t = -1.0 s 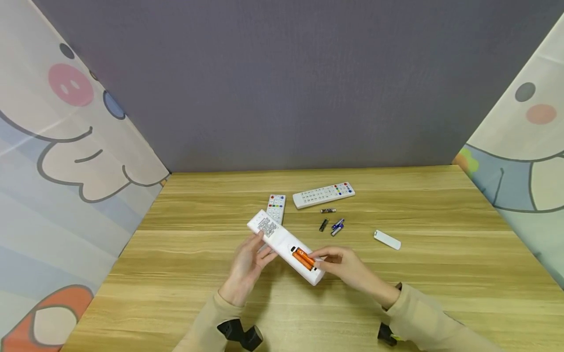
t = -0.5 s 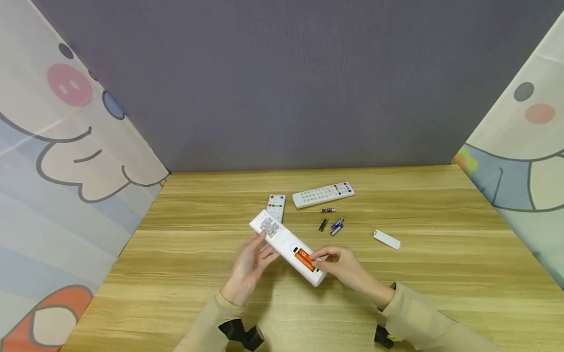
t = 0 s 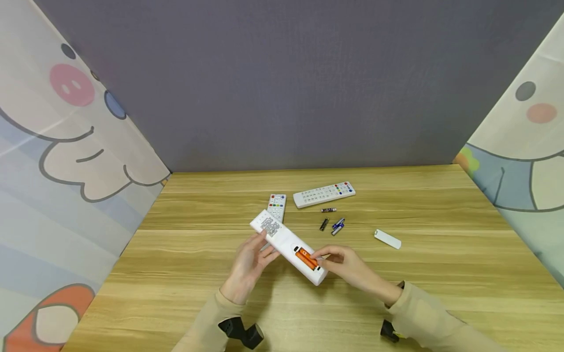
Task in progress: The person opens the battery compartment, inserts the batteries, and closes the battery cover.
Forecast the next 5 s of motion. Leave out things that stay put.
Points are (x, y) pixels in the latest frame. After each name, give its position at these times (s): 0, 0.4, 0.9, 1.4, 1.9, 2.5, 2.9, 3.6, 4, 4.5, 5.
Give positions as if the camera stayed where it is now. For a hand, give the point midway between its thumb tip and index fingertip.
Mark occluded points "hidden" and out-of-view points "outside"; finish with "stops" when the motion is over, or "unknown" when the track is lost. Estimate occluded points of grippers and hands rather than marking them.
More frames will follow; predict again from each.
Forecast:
white battery cover: (388, 239) (388, 239) (388, 239) (388, 239) (388, 239) (386, 239) (386, 239) (387, 239) (386, 239) (383, 239) (375, 239)
right hand: (316, 265) (325, 261) (342, 253) (360, 246) (376, 242) (385, 238) (386, 238) (384, 239) (382, 239) (380, 239) (372, 238)

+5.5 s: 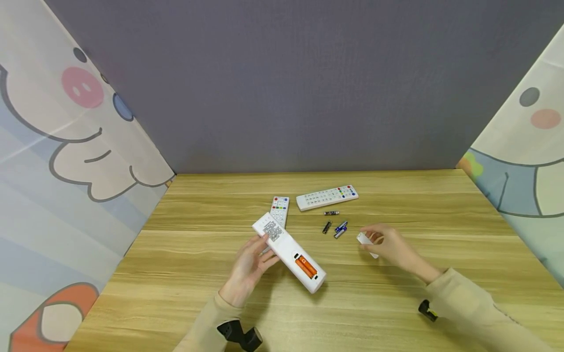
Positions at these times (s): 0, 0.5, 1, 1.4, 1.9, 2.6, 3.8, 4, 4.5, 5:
white remote control with orange batteries: (289, 252) (292, 251) (294, 250) (297, 250) stops
white battery cover: (368, 244) (356, 248) (347, 250) (341, 252) (333, 253) (326, 255) (322, 258) (321, 260) (319, 261) (321, 265)
left hand: (266, 238) (269, 236) (272, 236) (274, 235) (276, 234) stops
right hand: (364, 242) (353, 247) (344, 248) (338, 250) (329, 255) (322, 258) (316, 262) (315, 264) (313, 268) (315, 277)

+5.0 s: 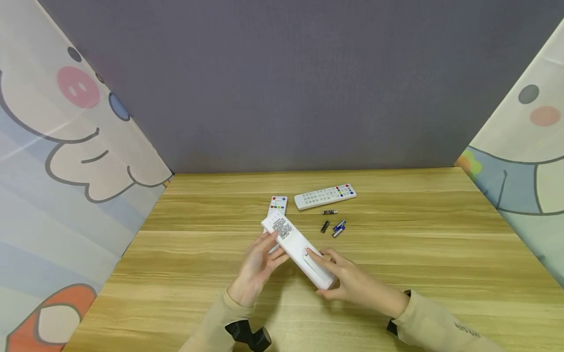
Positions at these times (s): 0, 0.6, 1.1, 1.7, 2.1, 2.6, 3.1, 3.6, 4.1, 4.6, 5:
white remote control with orange batteries: (299, 250) (299, 251) (298, 250) (301, 250) (302, 253) (299, 251) (280, 246) (259, 237) (238, 223) (225, 219) (222, 217)
left hand: (277, 234) (276, 237) (276, 236) (279, 233) (283, 233) (283, 230) (268, 222) (259, 213) (245, 205) (233, 206) (228, 207)
right hand: (313, 277) (312, 280) (314, 277) (317, 274) (319, 273) (317, 274) (334, 273) (358, 259) (368, 254) (378, 249) (381, 248)

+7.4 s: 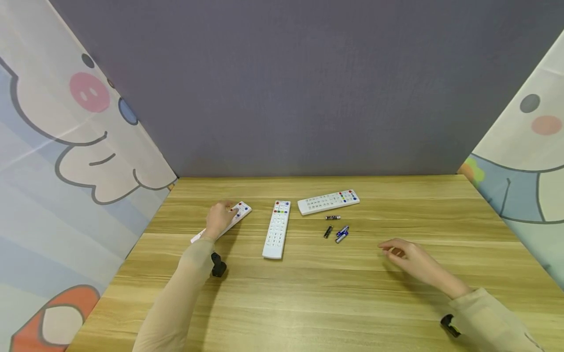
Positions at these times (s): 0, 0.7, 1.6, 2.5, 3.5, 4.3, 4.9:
white remote control: (277, 230) (277, 230) (277, 230) (277, 230) (281, 225) (294, 228) (304, 234)
left hand: (233, 209) (260, 208) (283, 217) (285, 220) (285, 213) (292, 216) (297, 220)
right hand: (387, 254) (385, 254) (382, 253) (382, 255) (378, 257) (358, 262) (340, 266)

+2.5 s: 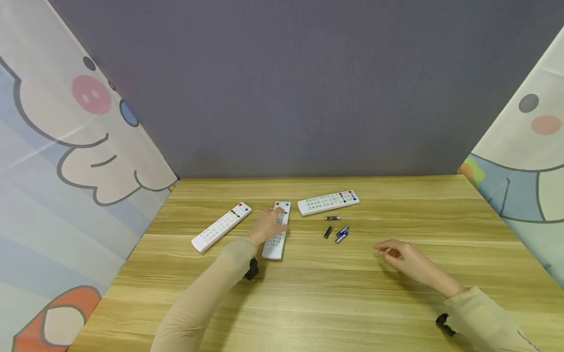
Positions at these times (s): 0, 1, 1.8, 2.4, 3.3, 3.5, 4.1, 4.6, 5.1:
white remote control: (277, 231) (281, 226) (294, 228) (304, 234) (307, 235) (307, 236) (307, 240) stops
left hand: (285, 220) (285, 213) (291, 216) (297, 220) (296, 226) (296, 227) (291, 228) (285, 228) (283, 231)
right hand: (382, 255) (377, 257) (357, 262) (340, 266) (329, 262) (327, 262) (326, 265) (328, 270) (329, 274)

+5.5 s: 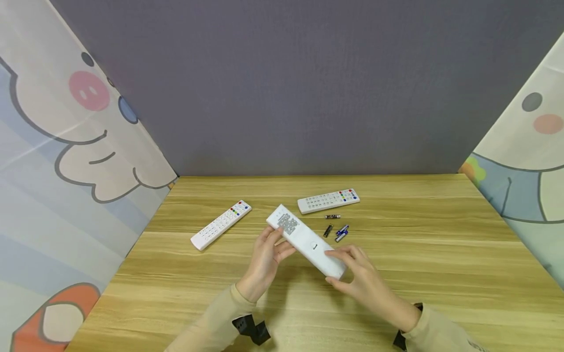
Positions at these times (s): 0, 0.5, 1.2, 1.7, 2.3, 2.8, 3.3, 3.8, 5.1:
white remote control: (306, 242) (303, 241) (304, 241) (304, 243) (306, 244) (307, 245) (306, 246) (303, 245) (296, 247)
white battery cover: (326, 257) (324, 256) (324, 258) (325, 259) (327, 260) (330, 261) (334, 259) (337, 257) (356, 244)
left hand: (283, 230) (280, 230) (282, 231) (282, 232) (284, 233) (284, 234) (282, 233) (280, 234) (271, 235)
right hand: (328, 274) (324, 270) (317, 265) (317, 267) (319, 270) (323, 268) (327, 262) (330, 260) (356, 246)

